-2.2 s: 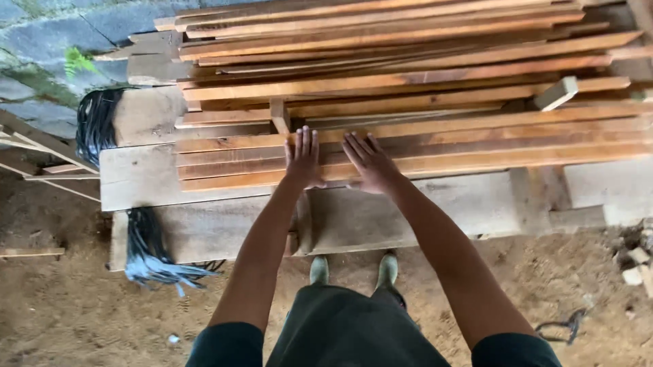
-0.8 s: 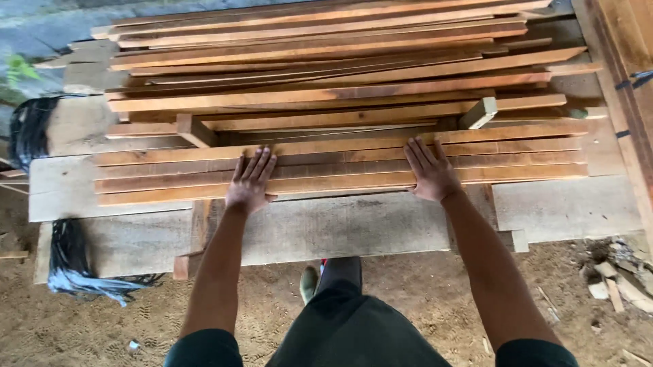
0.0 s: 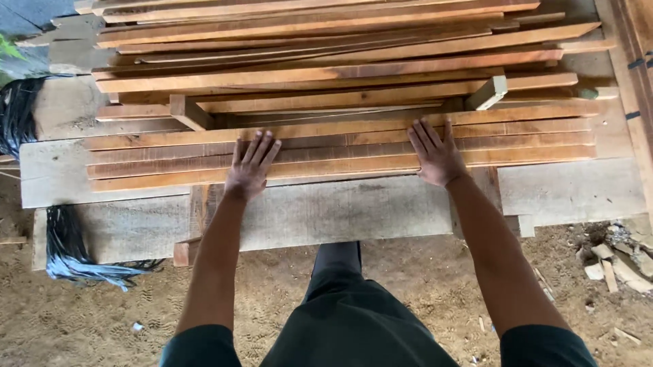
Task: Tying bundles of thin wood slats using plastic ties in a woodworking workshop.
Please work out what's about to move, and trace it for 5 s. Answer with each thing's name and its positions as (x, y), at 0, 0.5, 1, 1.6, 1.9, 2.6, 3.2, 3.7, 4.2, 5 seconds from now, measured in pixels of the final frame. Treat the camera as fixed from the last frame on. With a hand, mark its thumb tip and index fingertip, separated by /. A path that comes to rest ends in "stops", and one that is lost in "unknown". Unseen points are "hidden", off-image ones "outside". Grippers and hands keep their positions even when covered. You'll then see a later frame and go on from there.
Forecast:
stack of light orange wood slats: (342, 166) (345, 171) (346, 176) (347, 192) (348, 198) (351, 194) (350, 202) (348, 199) (349, 207) (345, 209)
stack of reddish-brown wood slats: (341, 154) (341, 154) (341, 154) (341, 154) (341, 154) (341, 154) (341, 154) (341, 154) (341, 154) (339, 141)
left hand: (261, 176)/(279, 141) (259, 177)/(278, 141) (260, 184)/(277, 148) (261, 199)/(275, 162) (262, 204)/(276, 170) (280, 208)/(280, 189) (331, 210)/(329, 196) (285, 215)/(273, 198) (290, 221)/(273, 206) (254, 143)/(255, 148)
right hand: (422, 165)/(408, 129) (425, 170)/(411, 131) (423, 171)/(413, 138) (429, 192)/(416, 156) (431, 200)/(417, 163) (416, 206)/(421, 189) (369, 213)/(370, 196) (406, 190)/(420, 192) (404, 194)/(423, 200) (432, 127)/(433, 138)

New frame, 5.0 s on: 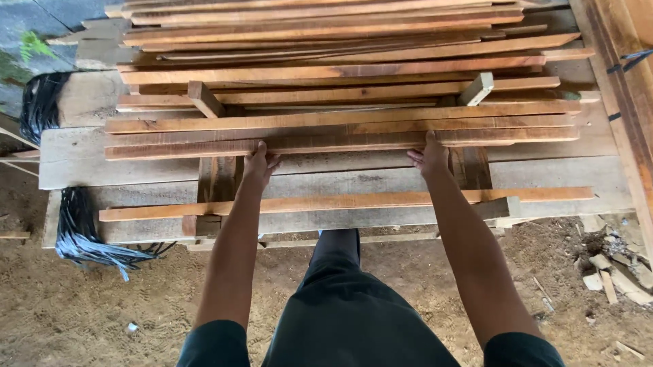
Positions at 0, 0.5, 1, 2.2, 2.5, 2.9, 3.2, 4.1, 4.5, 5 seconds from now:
stack of reddish-brown wood slats: (343, 142) (342, 144) (344, 152) (348, 158) (349, 176) (349, 185) (350, 188) (347, 185) (346, 185) (348, 191)
left hand: (262, 143)/(263, 149) (261, 143)/(263, 150) (261, 157)/(249, 171) (284, 157)/(269, 163) (284, 175)/(273, 180) (283, 185)/(272, 189) (290, 193)/(270, 194) (252, 214)/(249, 191) (252, 213)/(250, 191) (280, 221)/(253, 193)
right hand: (431, 130)/(432, 142) (434, 131)/(434, 140) (438, 144)/(441, 158) (411, 157)/(429, 158) (412, 174)/(424, 176) (415, 184)/(425, 183) (414, 201)/(427, 184) (436, 209)/(435, 185) (439, 207)/(436, 185) (414, 197)/(430, 188)

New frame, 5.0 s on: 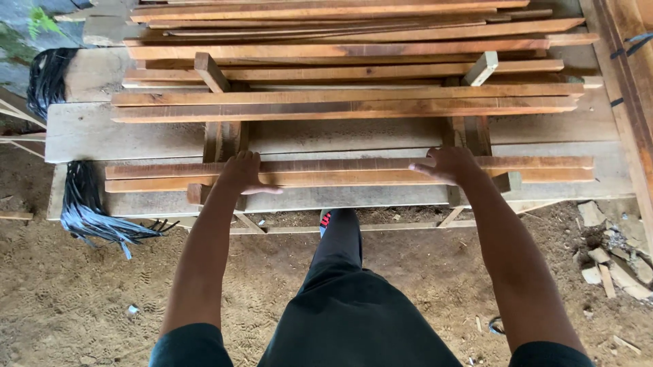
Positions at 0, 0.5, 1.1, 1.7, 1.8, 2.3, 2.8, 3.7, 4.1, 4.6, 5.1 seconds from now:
stack of dark-streaked wood slats: (346, 109) (346, 109) (342, 108) (345, 112) (346, 114) (340, 116) (343, 117) (347, 135) (344, 144) (343, 150) (347, 152)
left hand: (281, 192)/(254, 165) (271, 122)/(258, 136) (256, 104)/(258, 115) (257, 109)/(259, 118) (257, 111)/(260, 121) (246, 104)/(236, 95) (281, 113)/(269, 117) (283, 132)/(269, 131) (283, 141)/(271, 139) (286, 153)/(270, 150) (338, 187)/(332, 150)
right hand: (415, 169)/(431, 162) (422, 115)/(432, 134) (433, 99)/(431, 112) (435, 102)/(433, 114) (438, 104)/(435, 116) (423, 100)/(429, 98) (413, 107)/(422, 110) (418, 127)/(428, 129) (420, 140)/(427, 138) (404, 160)/(418, 146) (356, 187)/(356, 148)

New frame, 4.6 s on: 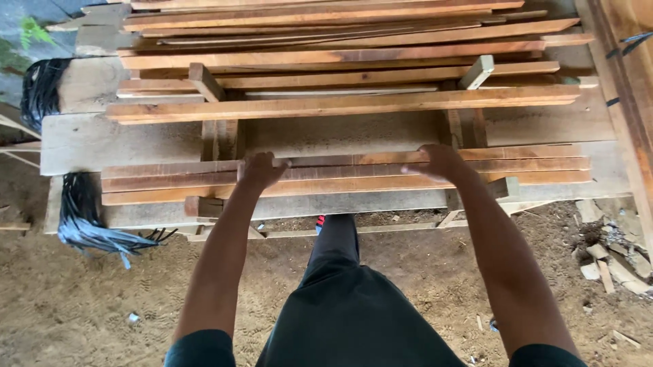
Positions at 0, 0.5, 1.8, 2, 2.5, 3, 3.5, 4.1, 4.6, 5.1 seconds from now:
left hand: (287, 166)/(270, 162) (340, 198)/(333, 161) (267, 196)/(261, 164) (284, 191)/(261, 161) (278, 148)/(264, 149) (286, 108)/(274, 89) (281, 99)/(273, 102) (278, 95)/(271, 101) (279, 97)/(272, 102) (280, 107)/(272, 109)
right hand: (406, 171)/(419, 156) (358, 199)/(357, 158) (435, 195)/(435, 154) (431, 201)/(435, 155) (420, 142)/(431, 145) (413, 101)/(422, 85) (406, 91)/(414, 92) (408, 88)/(417, 91) (409, 91)/(417, 93) (413, 103)/(423, 105)

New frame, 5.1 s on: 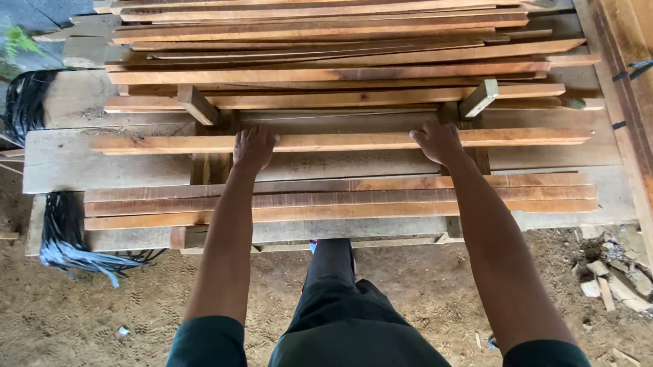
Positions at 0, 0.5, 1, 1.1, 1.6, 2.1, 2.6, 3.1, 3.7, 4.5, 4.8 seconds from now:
stack of knotted orange wood slats: (341, 142) (342, 159) (344, 176) (344, 180) (341, 183) (341, 184) (339, 181) (339, 181) (333, 184) stops
left hand: (275, 137)/(266, 138) (277, 153)/(269, 156) (278, 174)/(269, 174) (277, 180)/(269, 179) (286, 181)/(275, 178) (334, 188)/(330, 181) (241, 176)/(237, 176) (241, 176)/(236, 176) (253, 191)/(239, 167) (272, 190)/(273, 174) (202, 189)/(196, 169)
right hand: (414, 135)/(423, 136) (416, 153)/(423, 147) (416, 169)/(427, 166) (416, 173)/(427, 170) (407, 182)/(417, 179) (351, 188)/(356, 177) (431, 175)/(441, 167) (432, 175)/(441, 170) (426, 181)/(440, 161) (271, 193)/(290, 167) (266, 195)/(286, 173)

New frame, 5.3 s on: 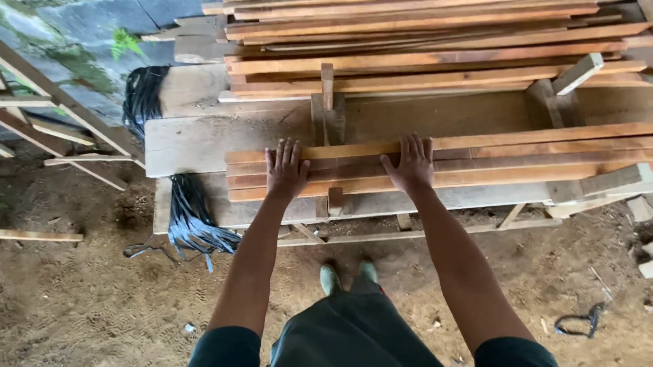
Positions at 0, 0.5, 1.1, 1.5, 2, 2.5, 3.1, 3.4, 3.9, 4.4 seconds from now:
stack of light orange wood slats: (456, 177) (456, 177) (456, 177) (456, 177) (456, 177) (461, 180) (428, 183) stops
stack of reddish-brown wood slats: (455, 164) (455, 164) (455, 164) (455, 164) (455, 164) (460, 166) (426, 170) stops
stack of dark-streaked wood slats: (454, 154) (454, 154) (454, 154) (454, 154) (454, 154) (458, 155) (423, 159) stops
stack of knotted orange wood slats: (454, 143) (454, 143) (454, 143) (454, 143) (454, 143) (456, 143) (422, 147) stops
left hand: (308, 164)/(299, 142) (308, 164)/(298, 141) (307, 164)/(297, 141) (309, 168)/(298, 143) (214, 153)/(210, 140) (254, 162)/(237, 142) (261, 174)/(255, 156) (223, 180)/(220, 180) (210, 193)/(206, 201) (203, 176)/(205, 175)
right hand: (384, 158)/(402, 138) (384, 158)/(403, 139) (383, 159)/(401, 141) (380, 157)/(397, 135) (358, 166)/(373, 141) (359, 165)/(371, 141) (309, 175)/(327, 167) (314, 168)/(331, 159) stops

